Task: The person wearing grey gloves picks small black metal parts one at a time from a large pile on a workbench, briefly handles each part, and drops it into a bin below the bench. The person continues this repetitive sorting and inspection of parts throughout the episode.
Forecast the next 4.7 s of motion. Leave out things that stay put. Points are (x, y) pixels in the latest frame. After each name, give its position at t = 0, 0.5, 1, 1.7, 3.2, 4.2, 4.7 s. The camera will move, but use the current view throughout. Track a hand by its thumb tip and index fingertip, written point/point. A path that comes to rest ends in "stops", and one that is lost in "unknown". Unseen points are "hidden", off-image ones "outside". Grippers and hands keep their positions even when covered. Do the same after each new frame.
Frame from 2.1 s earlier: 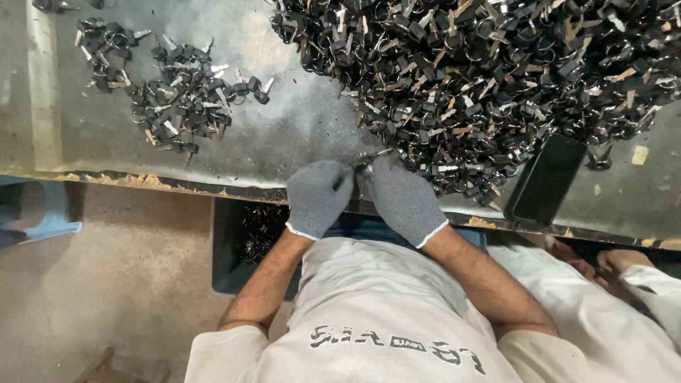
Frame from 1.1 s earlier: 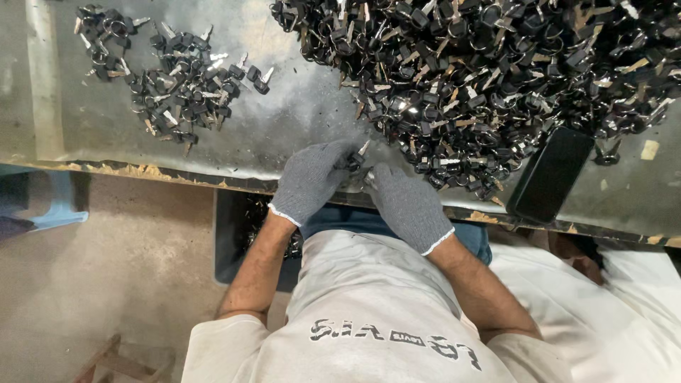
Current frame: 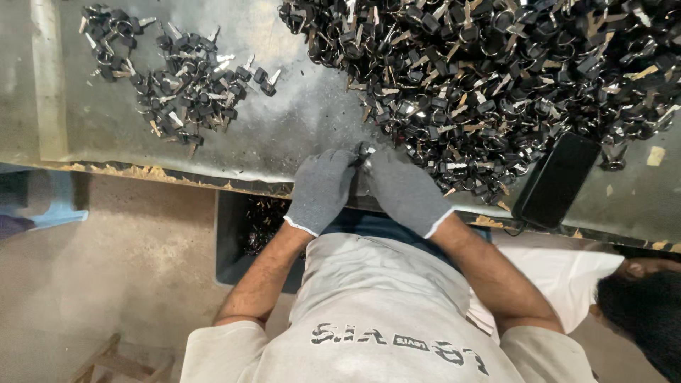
black-headed keys on a ring: (362, 155) (359, 154) (360, 158) (366, 169) (367, 158) hidden hidden
left hand: (349, 172)/(352, 158) (348, 171)/(346, 146) (346, 177)/(347, 148) (359, 191)/(351, 189) (354, 175)/(354, 165) (359, 163)/(354, 148) (349, 165)/(349, 158)
right hand: (366, 183)/(375, 172) (369, 178)/(370, 166) (359, 182)/(362, 168) (379, 190)/(383, 186) (367, 188)/(375, 168) (381, 179)/(389, 155) (371, 170)/(378, 159)

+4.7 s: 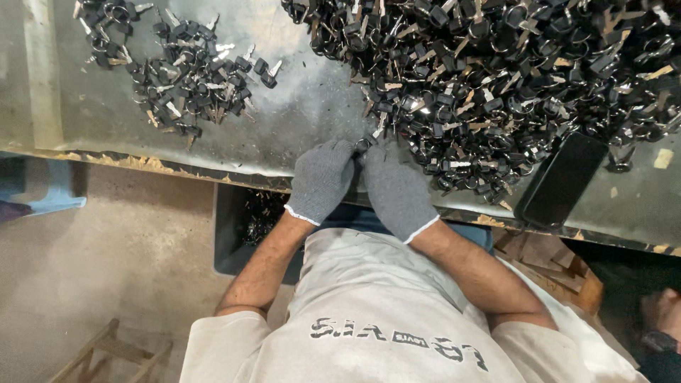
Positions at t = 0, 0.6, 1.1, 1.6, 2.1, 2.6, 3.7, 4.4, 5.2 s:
black-headed keys on a ring: (365, 145) (367, 144) (359, 144) (362, 147) (362, 154) (369, 152) (364, 151) (362, 159) (243, 104)
left hand: (350, 159)/(350, 152) (354, 162)/(354, 150) (348, 168)/(356, 147) (354, 167)/(350, 161) (355, 174)/(345, 174) (368, 159)/(364, 147) (350, 169)/(352, 153) (355, 174)/(347, 177) (364, 133)/(364, 116)
right hand: (372, 165)/(380, 154) (370, 169)/(381, 149) (371, 172)/(379, 156) (373, 170)/(383, 155) (363, 184)/(371, 166) (369, 178)/(379, 166) (369, 169)/(374, 140) (360, 190)/(369, 175) (378, 190)/(388, 175)

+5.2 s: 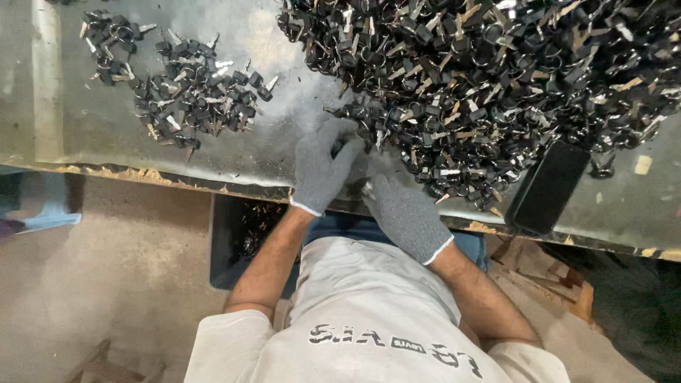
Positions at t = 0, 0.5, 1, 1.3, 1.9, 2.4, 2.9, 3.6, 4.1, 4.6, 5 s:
black-headed keys on a ring: (343, 139) (351, 163) (360, 163) (360, 156) (356, 168) (364, 165) (355, 168) (354, 169) (354, 158) stops
left hand: (358, 145)/(357, 128) (347, 174)/(347, 152) (349, 179)/(352, 166) (350, 177)/(351, 166) (350, 184)/(342, 181) (354, 169)/(354, 154) (343, 176)/(345, 163) (344, 178)/(346, 165) (346, 178)/(341, 162) (344, 181)/(348, 164) (341, 176)/(345, 161)
right hand: (372, 200)/(383, 185) (364, 188)/(379, 152) (368, 186)/(377, 167) (361, 186)/(368, 168) (357, 191)/(368, 185) (374, 198)/(385, 191) (372, 179)/(376, 167) (363, 190)/(370, 183) (366, 189)/(374, 170) (366, 179)/(366, 173) (370, 171)/(379, 167)

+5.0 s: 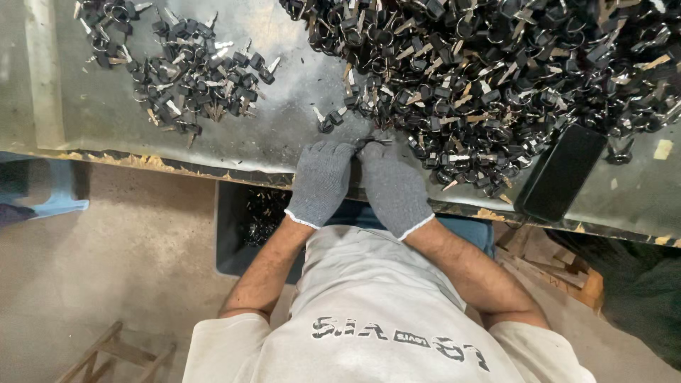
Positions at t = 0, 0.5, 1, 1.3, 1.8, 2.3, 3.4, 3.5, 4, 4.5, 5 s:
black-headed keys on a ring: (329, 121) (329, 121) (329, 121) (329, 121) (329, 121) (329, 121) (353, 149) (356, 150) (361, 148) (369, 150) (361, 139)
left hand: (346, 162)/(350, 147) (351, 160)/(353, 147) (342, 167)/(352, 149) (345, 165)/(343, 134) (356, 172)/(348, 171) (358, 170)/(348, 171) (353, 165)/(343, 146) (352, 166)/(349, 153) (351, 167)/(353, 160) (363, 196)/(356, 170) (365, 152)/(357, 125)
right hand: (376, 157)/(384, 152) (371, 161)/(375, 149) (368, 172)/(373, 163) (359, 167)/(370, 152) (378, 177)/(385, 167) (378, 171)/(390, 162) (368, 180)/(380, 158) (361, 183)/(373, 166) (384, 168)/(388, 163) (376, 180)/(385, 144) (377, 177)/(397, 141)

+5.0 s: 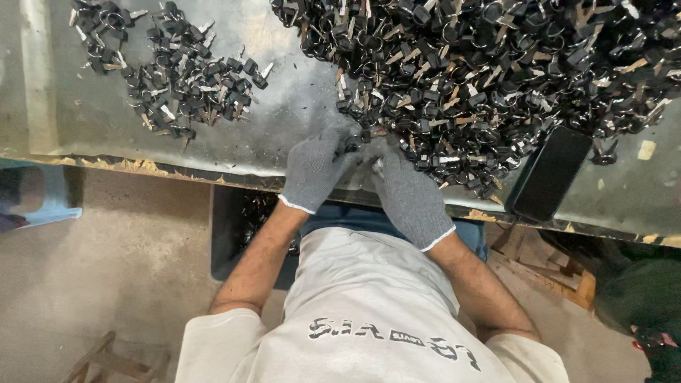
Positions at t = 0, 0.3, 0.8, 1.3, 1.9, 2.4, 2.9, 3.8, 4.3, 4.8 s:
black-headed keys on a ring: (354, 143) (357, 143) (362, 143) (362, 146) (354, 147) (366, 151) (309, 129) (235, 116) stops
left hand: (359, 155)/(350, 129) (347, 160)/(346, 145) (350, 163)/(354, 137) (350, 160)/(349, 151) (346, 165)/(343, 137) (352, 172)/(343, 172) (319, 143)/(312, 140) (354, 168)/(348, 151) (352, 170)/(352, 162) (356, 168)/(356, 159)
right hand: (371, 180)/(390, 145) (356, 174)/(364, 158) (366, 170)/(375, 147) (376, 162)/(379, 145) (356, 169)/(366, 157) (377, 172)/(388, 167) (370, 176)/(380, 150) (367, 190)/(380, 179) (373, 171)/(381, 167) (369, 183)/(374, 160)

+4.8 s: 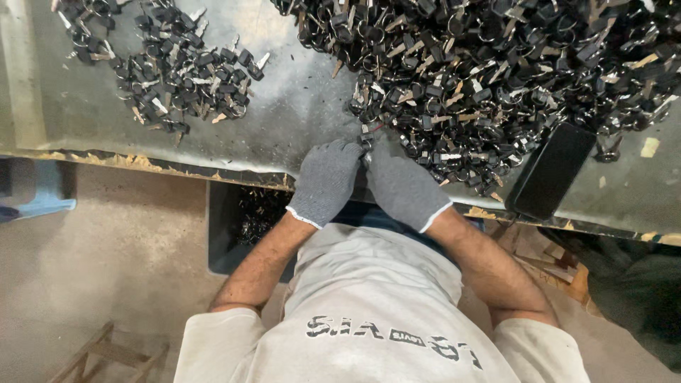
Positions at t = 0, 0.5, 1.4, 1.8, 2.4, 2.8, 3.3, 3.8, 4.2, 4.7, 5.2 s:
black-headed keys on a ring: (365, 144) (364, 143) (366, 146) (362, 151) (365, 153) (367, 160) (362, 142) (365, 142) (363, 142) (359, 142) (364, 155)
left hand: (355, 163)/(355, 153) (350, 165)/(354, 152) (345, 171)/(356, 150) (347, 170)/(350, 157) (352, 170)/(343, 171) (357, 181)/(356, 165) (355, 163)/(350, 140) (350, 164)/(352, 151) (356, 159)/(351, 152) (345, 167)/(352, 136) (351, 166)/(349, 157)
right hand: (368, 178)/(373, 154) (376, 165)/(386, 146) (371, 176)/(376, 168) (375, 171)/(383, 162) (370, 172)/(381, 152) (374, 186)/(382, 168) (380, 180)/(395, 170) (372, 164)/(379, 160) (372, 170)/(381, 140) (370, 174)/(376, 159) (374, 176)/(384, 171)

